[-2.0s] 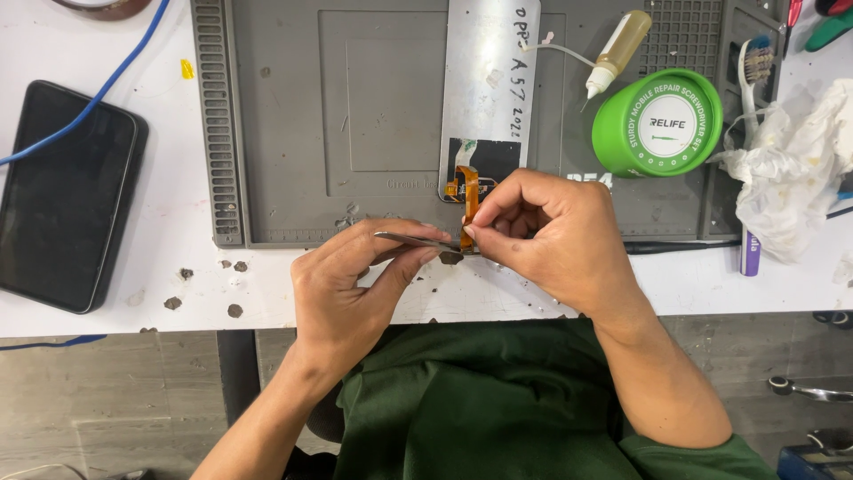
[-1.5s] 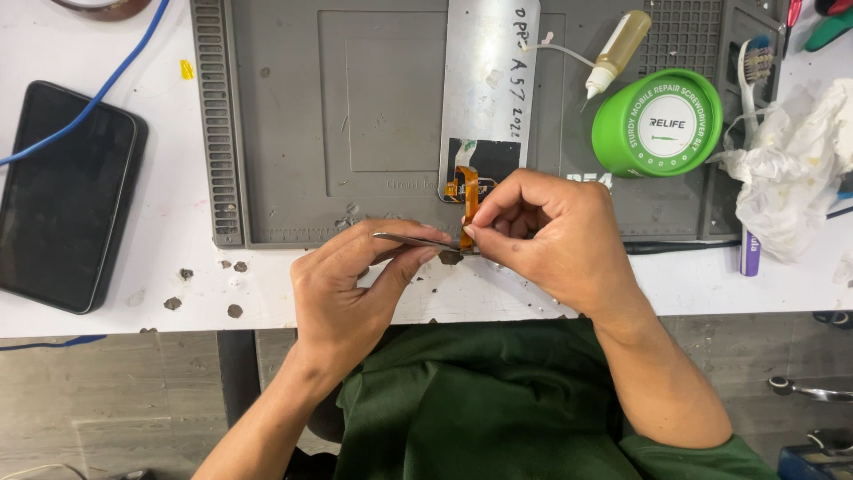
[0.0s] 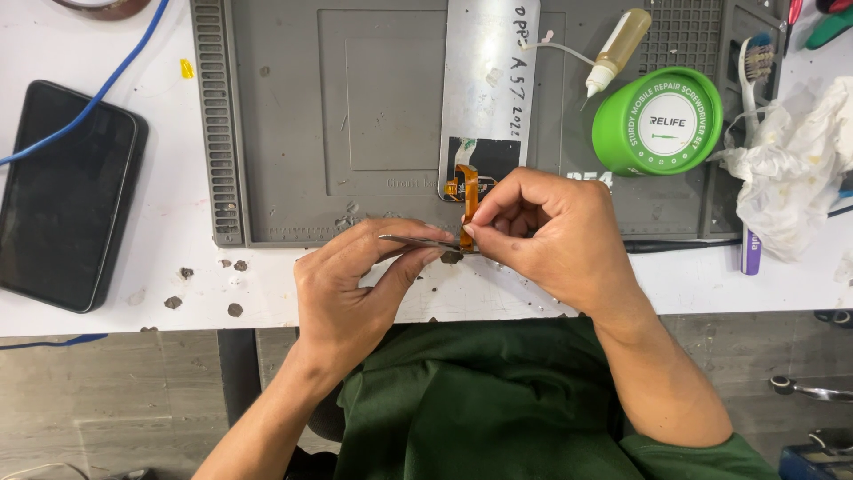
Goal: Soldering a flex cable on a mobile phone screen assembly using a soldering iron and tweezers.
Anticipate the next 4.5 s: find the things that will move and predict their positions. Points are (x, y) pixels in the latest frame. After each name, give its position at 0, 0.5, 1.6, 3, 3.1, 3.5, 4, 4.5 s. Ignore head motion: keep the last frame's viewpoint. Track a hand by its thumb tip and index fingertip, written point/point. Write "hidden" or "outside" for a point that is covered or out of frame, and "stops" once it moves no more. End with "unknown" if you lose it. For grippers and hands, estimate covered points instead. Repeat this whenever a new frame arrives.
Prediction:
metal tweezers: (418, 241) (424, 245) (422, 254) (406, 253) (409, 256) (417, 257) stops
left hand: (431, 242)/(437, 242) (441, 246)/(442, 238) (443, 255)/(437, 241) (426, 252)/(425, 245) (428, 253)/(428, 246) (433, 254)/(435, 245) (443, 263)/(440, 252) (438, 258)/(437, 248)
right hand: (468, 225)/(478, 227) (469, 226)/(479, 228) (469, 226)/(479, 228) (467, 221)/(490, 219) (468, 218)/(491, 217) stops

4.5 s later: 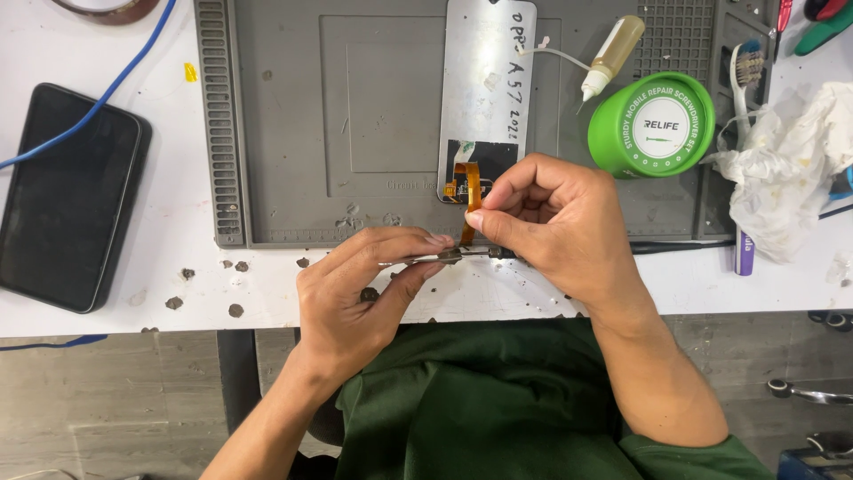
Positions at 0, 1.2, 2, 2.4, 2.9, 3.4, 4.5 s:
metal tweezers: (421, 260) (362, 223) (348, 175) (341, 187) (582, 347) (559, 222) (555, 204)
black soldering iron: (500, 253) (500, 253) (557, 271) (585, 286) (591, 282) stops
left hand: (436, 258)/(435, 247) (380, 238)/(376, 220) (342, 204)/(339, 170) (358, 211)/(338, 180) (510, 352)/(504, 332) (350, 218)/(358, 209) (350, 218)/(362, 209)
right hand: (467, 217)/(491, 213) (497, 189)/(486, 191) (581, 299)/(583, 284) (624, 291)/(617, 273) (529, 363)/(531, 300) (524, 248)/(522, 222) (530, 219)/(531, 236)

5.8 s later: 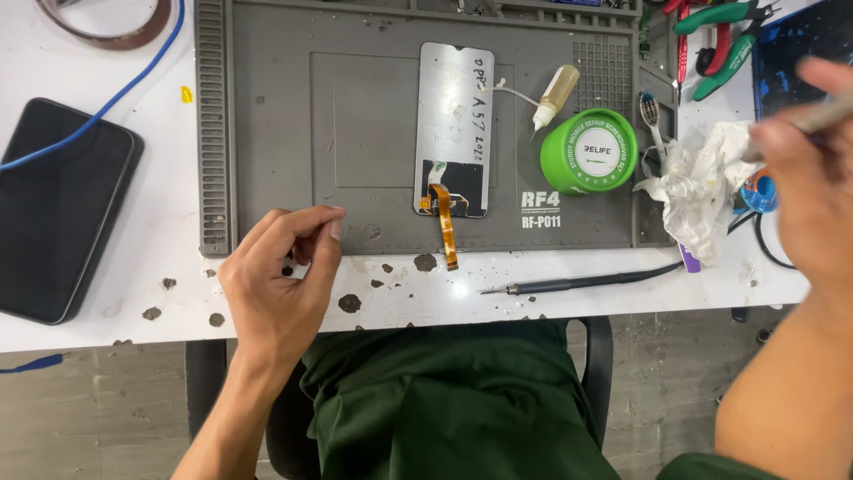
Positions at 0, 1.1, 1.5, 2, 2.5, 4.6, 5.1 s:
metal tweezers: (808, 123) (606, 61) stops
left hand: (329, 222)/(340, 216) (324, 225)/(321, 199) (314, 222)/(307, 193) (313, 221)/(305, 192) (317, 229)/(316, 206) (348, 285)/(363, 260) (337, 279)/(356, 255)
right hand: (732, 100)/(765, 45) (731, 226)/(731, 225) (737, 231)/(747, 200) (747, 231)/(743, 217) (746, 221)/(745, 220) outside unknown

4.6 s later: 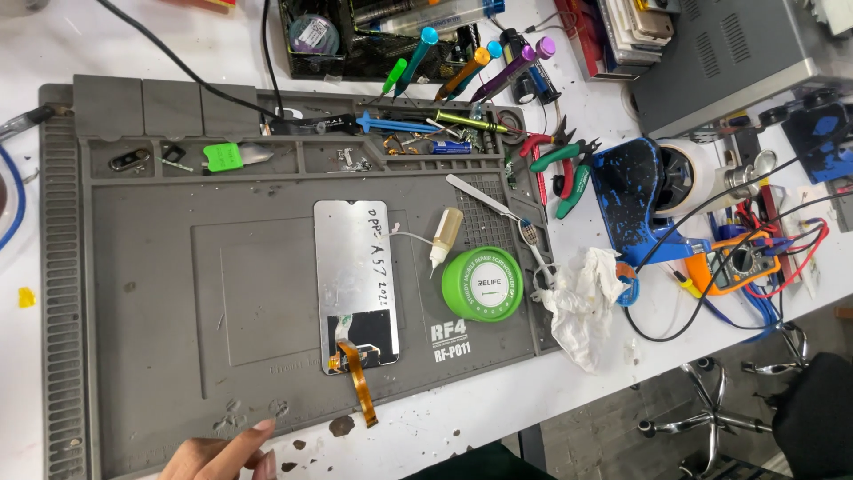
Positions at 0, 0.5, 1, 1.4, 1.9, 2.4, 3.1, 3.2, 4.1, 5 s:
crumpled white tissue: (581, 301) (581, 301) (581, 301) (581, 298) (579, 307) (577, 306) (607, 324) (610, 327) (597, 345) (602, 335)
white and purple toothbrush: (545, 271) (545, 271) (545, 271) (545, 271) (541, 271) (544, 277) (568, 297) stops
left hand: (253, 452)/(269, 417) (239, 450)/(259, 417) outside/(248, 437) (583, 412)/(595, 360) (590, 411)/(587, 335) (588, 412)/(585, 339) (618, 421)/(594, 386) (646, 417)/(600, 373) (602, 374)/(587, 375) (628, 366)/(602, 347)

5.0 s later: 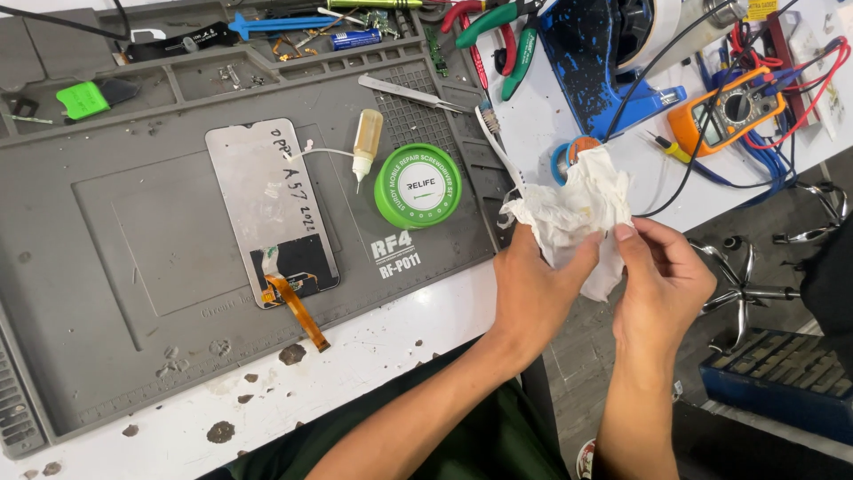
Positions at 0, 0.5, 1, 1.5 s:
right hand: (621, 227)/(633, 221) (616, 236)/(612, 226) (611, 227)/(612, 220) (610, 229)/(604, 216)

